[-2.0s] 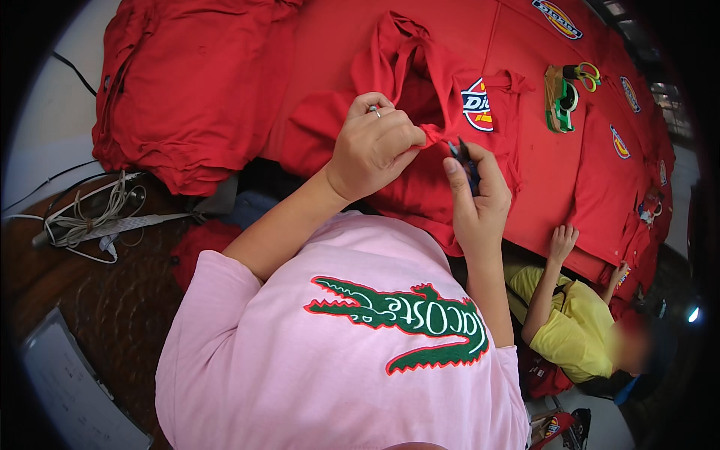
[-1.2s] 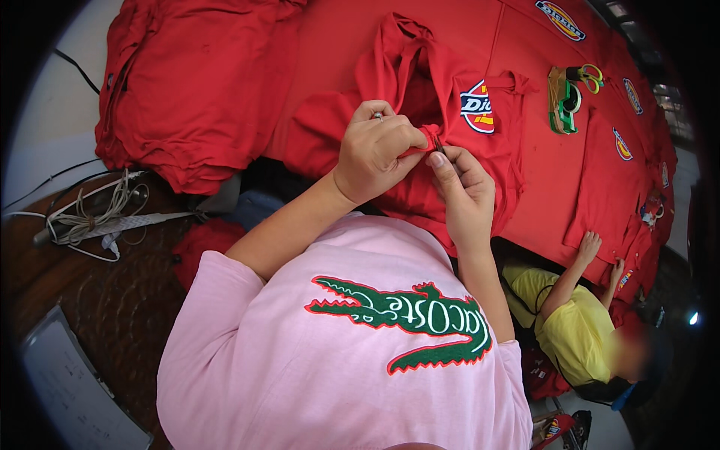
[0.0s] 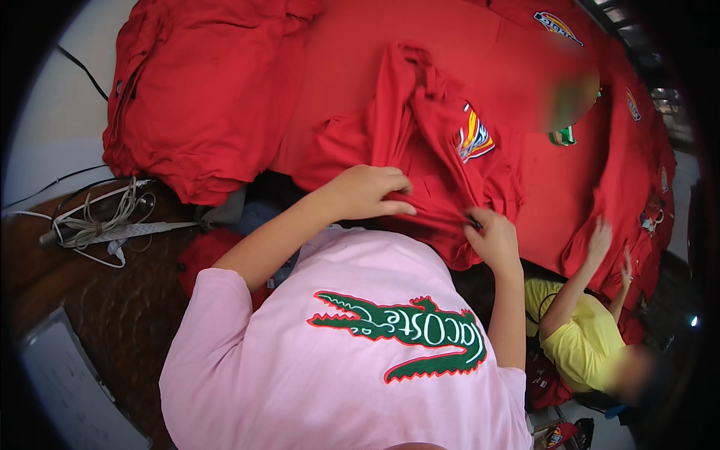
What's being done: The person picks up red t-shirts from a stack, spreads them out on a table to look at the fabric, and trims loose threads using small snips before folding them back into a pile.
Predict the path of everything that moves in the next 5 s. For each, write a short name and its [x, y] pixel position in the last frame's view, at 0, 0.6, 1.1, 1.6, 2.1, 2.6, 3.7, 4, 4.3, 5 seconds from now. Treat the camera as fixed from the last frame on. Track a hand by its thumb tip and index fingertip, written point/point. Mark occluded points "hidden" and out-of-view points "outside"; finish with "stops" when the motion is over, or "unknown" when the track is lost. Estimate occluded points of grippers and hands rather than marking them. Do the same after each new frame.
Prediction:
red Dickies sleeveless shirt: [439, 163] [440, 170] [457, 210] [464, 428] [417, 283] [432, 325] [422, 265] [374, 265] [411, 280] [471, 249]
small blue thread snips: [474, 223] hidden hidden hidden hidden hidden [456, 241] [434, 261] hidden hidden
left hand: [406, 211]/[402, 195] [445, 141]/[420, 144] [398, 191]/[423, 186] outside/[373, 449] [369, 281]/[364, 278] [383, 291]/[403, 310] [392, 237]/[413, 249] [323, 308]/[381, 285] [262, 244]/[297, 248] [265, 116]/[314, 117]
right hand: [469, 229]/[468, 214] [454, 71]/[457, 65] [563, 143]/[570, 130] [623, 390]/[625, 390] [460, 328]/[459, 319] [507, 330]/[494, 324] [450, 235]/[440, 237] [432, 234]/[424, 240] [488, 275]/[476, 258] [569, 262]/[565, 217]

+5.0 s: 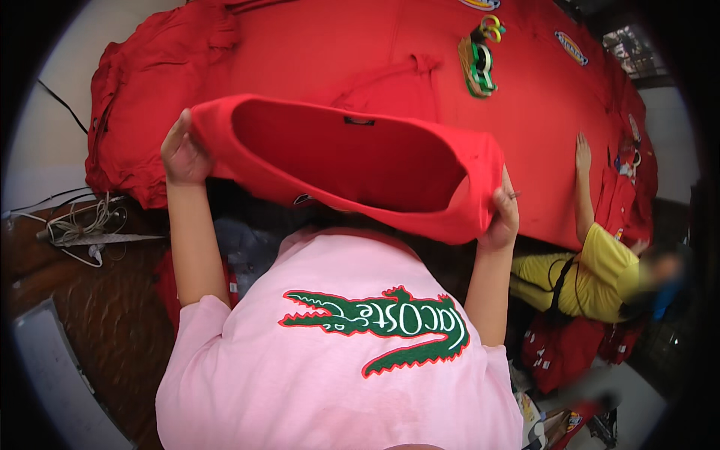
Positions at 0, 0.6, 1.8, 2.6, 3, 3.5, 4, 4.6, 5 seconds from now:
red Dickies sleeveless shirt: [354, 186] [356, 114] [339, 108] [359, 137] [367, 133] [354, 109] [355, 106] [355, 101] [358, 94]
small blue thread snips: hidden hidden hidden hidden [472, 108] [435, 76] [446, 75] [439, 73] [480, 121]
left hand: [177, 115]/[203, 107] [268, 28]/[302, 34] [383, 141]/[383, 115] [292, 49]/[283, 56] [436, 78]/[437, 86] [426, 88]/[427, 93] [426, 84]/[429, 89] [424, 79]/[429, 85] [415, 59]/[419, 73]
right hand: [500, 188]/[488, 147] [466, 65]/[452, 65] [375, 137]/[372, 103] [471, 112]/[470, 111] [466, 112]/[472, 107] [430, 84]/[442, 82] [441, 85]/[450, 83] [439, 85]/[445, 82] [475, 121]/[484, 122]

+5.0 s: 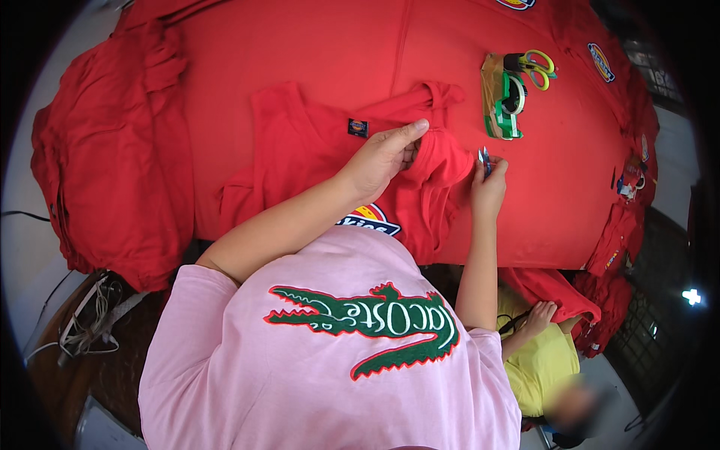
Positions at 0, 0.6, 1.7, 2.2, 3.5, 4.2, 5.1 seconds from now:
red Dickies sleeveless shirt: [347, 178] [347, 202] [337, 220] [345, 223] [340, 230] stops
left hand: [426, 124]/[428, 144] [383, 147]/[392, 164] [394, 185]/[400, 193] [406, 188]/[410, 195] [399, 186]/[388, 199] [392, 191]/[391, 194] [402, 201]/[405, 191]
right hand: [481, 159]/[490, 160] [445, 174]/[441, 165] [453, 201]/[451, 188] [455, 195]/[458, 189] [424, 204]/[422, 187] [424, 200]/[418, 187] [432, 195]/[426, 185]

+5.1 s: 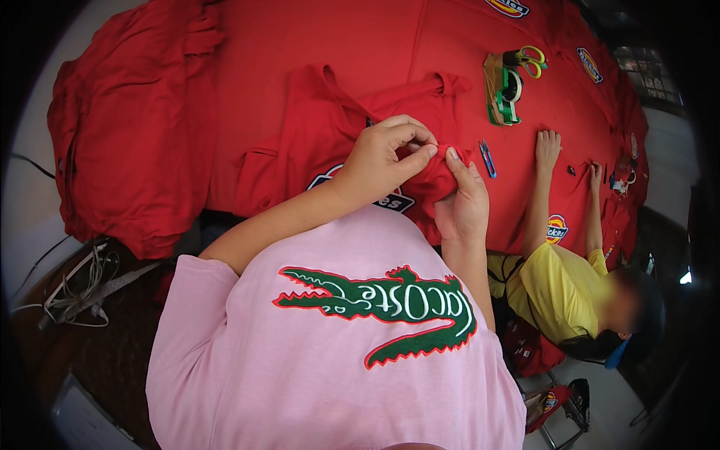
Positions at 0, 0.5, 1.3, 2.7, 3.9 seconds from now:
red Dickies sleeveless shirt: [369, 186] [374, 181] [373, 182] [503, 206] [503, 201]
left hand: [430, 152]/[431, 146] [428, 142]/[430, 139] [425, 138]/[433, 137] [528, 166]/[525, 173] [517, 178]/[518, 173]
right hand: [453, 152]/[447, 144] [463, 145]/[453, 135] [450, 148]/[445, 137] [539, 187]/[536, 181] [535, 184]/[537, 174]

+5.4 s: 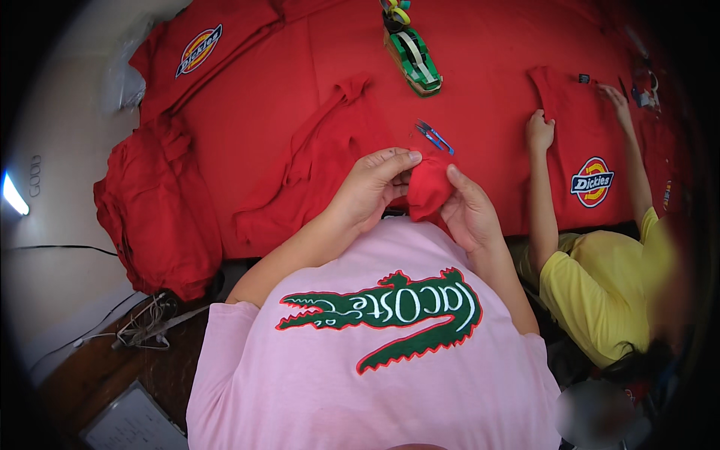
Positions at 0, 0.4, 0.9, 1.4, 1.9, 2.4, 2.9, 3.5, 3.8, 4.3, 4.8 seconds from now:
red Dickies sleeveless shirt: [419, 193] [382, 217] [341, 234] [315, 234] [315, 224] [306, 214] [307, 218] [310, 221] [316, 222] [325, 224] [325, 227]
left hand: [412, 153]/[418, 158] [367, 188]/[379, 188] [320, 209]/[333, 205] [305, 219]/[320, 216] [307, 201]/[320, 206] [292, 187]/[309, 189] [301, 191]/[314, 198] [294, 191]/[303, 197] [292, 182]/[307, 195] [296, 188]/[301, 188] [293, 185]/[322, 185]
right hand: [450, 164]/[435, 162] [392, 191]/[384, 181] [362, 207]/[348, 198] [320, 209]/[316, 208] [323, 201]/[314, 203] [313, 187]/[300, 191] [314, 196]/[302, 199] [322, 191]/[305, 194] [349, 183]/[331, 184] [377, 183]/[368, 173] [373, 184]/[363, 185]

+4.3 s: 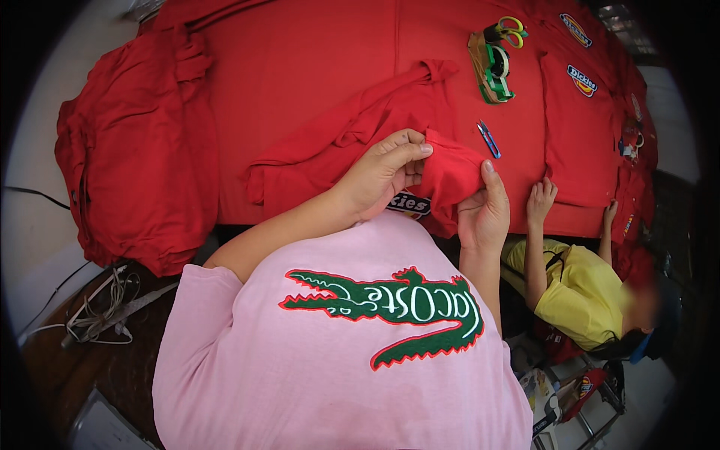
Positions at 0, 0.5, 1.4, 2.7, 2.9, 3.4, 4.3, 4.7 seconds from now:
red Dickies sleeveless shirt: [433, 191] [438, 194] [441, 212] [361, 151] [353, 141] [361, 155] [366, 156] [360, 147]
left hand: [425, 145]/[428, 147] [427, 141]/[450, 151] [384, 207]/[376, 187] [270, 22]/outside [260, 122]/[252, 108] [316, 162]/[312, 147] [305, 176]/[306, 166] [257, 183]/[243, 178]
right hand: [492, 165]/[477, 154] [499, 165]/[484, 163] [568, 203]/[562, 195] [530, 62]/[515, 50] [457, 127]/[453, 121] [411, 162]/[416, 152] [424, 180]/[426, 169] [490, 185]/[492, 181]

